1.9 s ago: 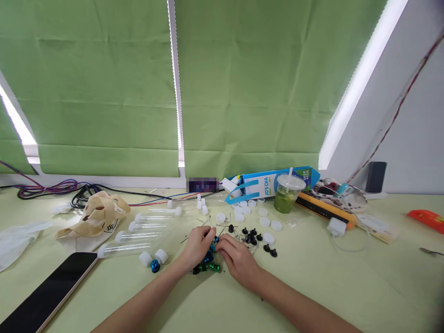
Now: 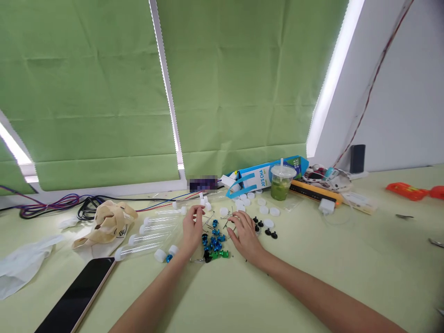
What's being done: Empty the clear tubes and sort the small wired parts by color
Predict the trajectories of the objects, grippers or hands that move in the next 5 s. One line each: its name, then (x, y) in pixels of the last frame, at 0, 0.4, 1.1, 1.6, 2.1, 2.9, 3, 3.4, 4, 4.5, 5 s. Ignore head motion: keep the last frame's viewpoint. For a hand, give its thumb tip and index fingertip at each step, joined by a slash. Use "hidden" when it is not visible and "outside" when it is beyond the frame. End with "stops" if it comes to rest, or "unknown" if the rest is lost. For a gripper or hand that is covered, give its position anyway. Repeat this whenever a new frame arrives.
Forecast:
blue metallic part with black base: (169, 258) (169, 260) (170, 264) (188, 276) (187, 277) (224, 274) (227, 266) (232, 260) (227, 257) stops
small blue metallic wired part: hidden hidden hidden (195, 253) (205, 255) (224, 258) (226, 256) (229, 253) hidden hidden hidden
left hand: (200, 209)/(205, 208) (184, 236)/(188, 232) (172, 261)/(177, 258) (189, 280)/(189, 275) (182, 286)/(190, 277) (223, 268)/(220, 266) (228, 261)/(223, 265) (231, 254)/(226, 262) (229, 260)/(230, 258) stops
right hand: (231, 228)/(228, 221) (227, 235)/(224, 225) (206, 240)/(202, 244) (197, 241)/(200, 240) (188, 261)/(186, 260) (228, 256)/(225, 254) (231, 253)/(229, 252) (234, 253)/(233, 252) (231, 266)/(229, 255) (231, 268)/(228, 254) (231, 270)/(228, 253)

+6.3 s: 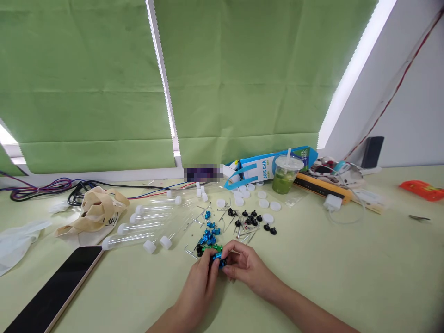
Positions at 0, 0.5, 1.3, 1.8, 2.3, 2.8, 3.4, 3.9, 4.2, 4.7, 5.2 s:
right hand: (224, 272)/(225, 260) (223, 277)/(224, 259) (221, 272)/(223, 256) (221, 272)/(223, 252) (225, 277)/(223, 251) (222, 273)/(223, 253) (222, 265)/(224, 256) stops

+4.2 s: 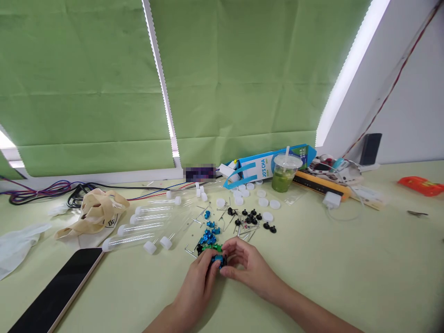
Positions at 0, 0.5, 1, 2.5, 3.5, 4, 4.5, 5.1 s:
right hand: (223, 272)/(224, 255) (223, 270)/(226, 258) (224, 264)/(224, 257) (222, 266)/(225, 253) (222, 262)/(226, 254) (222, 260)/(224, 254) (220, 267)/(224, 249) (219, 266)/(226, 252)

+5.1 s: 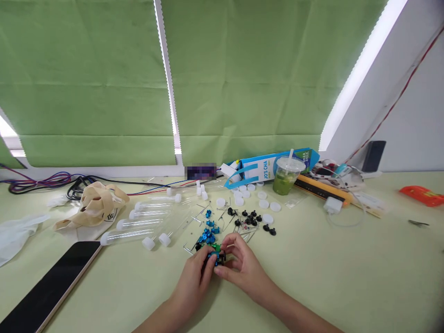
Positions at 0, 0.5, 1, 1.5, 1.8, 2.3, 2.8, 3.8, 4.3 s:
blue metallic part with black base: (215, 258) (212, 266) (212, 264) (212, 262) (212, 273) (211, 272) (210, 271) hidden hidden
left hand: (216, 257)/(220, 262) (211, 252)/(214, 266) (216, 255)/(215, 268) (217, 260)/(220, 263) (211, 253)/(209, 278) (213, 253)/(209, 281) (214, 258)/(214, 273) (215, 263)/(209, 296) (214, 267)/(211, 291)
right hand: (219, 266)/(225, 252) (215, 280)/(220, 267) (219, 282)/(221, 276) (218, 277)/(223, 270) (220, 290)/(217, 290) (221, 294)/(217, 293) (219, 295)/(220, 276) (214, 288)/(217, 303) (222, 282)/(223, 299)

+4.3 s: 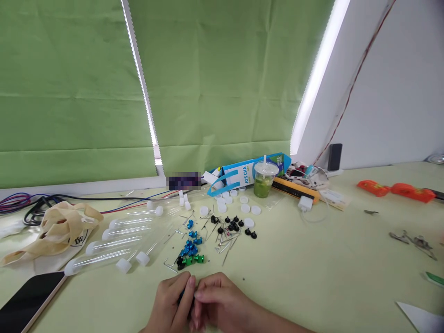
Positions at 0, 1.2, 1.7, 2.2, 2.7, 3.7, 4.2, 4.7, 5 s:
blue metallic part with black base: hidden hidden (192, 297) hidden hidden (183, 285) (177, 256) hidden hidden
left hand: (193, 279)/(190, 305) (195, 276)/(190, 301) (192, 273)/(188, 304) (197, 273)/(190, 299) (197, 272)/(193, 293) (189, 257)/(175, 286) (180, 257)/(183, 249) (168, 255)/(171, 241) (170, 270)/(176, 261)
right hand: (199, 293)/(201, 311) (192, 308)/(198, 314) (189, 312)/(198, 316) (192, 306)/(199, 313) (197, 294)/(202, 305) outside (220, 261)/(210, 251) (217, 265)/(207, 258) (213, 272)/(205, 272)

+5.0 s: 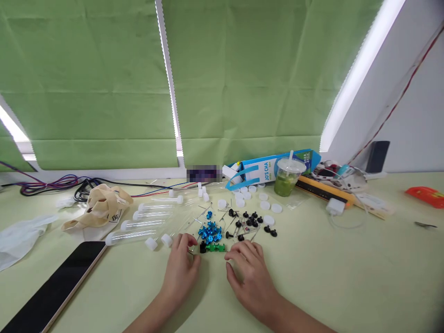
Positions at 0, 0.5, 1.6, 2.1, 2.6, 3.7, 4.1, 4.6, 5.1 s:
pile of blue and green wired parts: (212, 235) (212, 235) (212, 225) (211, 216) (212, 218) stops
pile of black wired parts: (250, 221) (250, 221) (250, 220) (249, 215) (245, 216) (245, 216) (245, 216) (238, 219) (239, 218)
left hand: (192, 255)/(197, 248) (200, 254)/(206, 253) (231, 280)/(231, 240) (229, 256)/(229, 225) (223, 284)/(228, 244) (174, 242)/(181, 228) (175, 244)/(186, 235) (217, 233)/(218, 230) (211, 233)/(216, 229)
right hand: (233, 263)/(226, 262) (228, 272)/(219, 263) (237, 275)/(228, 242) (238, 243)/(230, 224) (298, 217)/(294, 201) (261, 228)/(259, 213) (261, 229)/(256, 215) (248, 223)/(245, 222) (250, 225)/(246, 223)

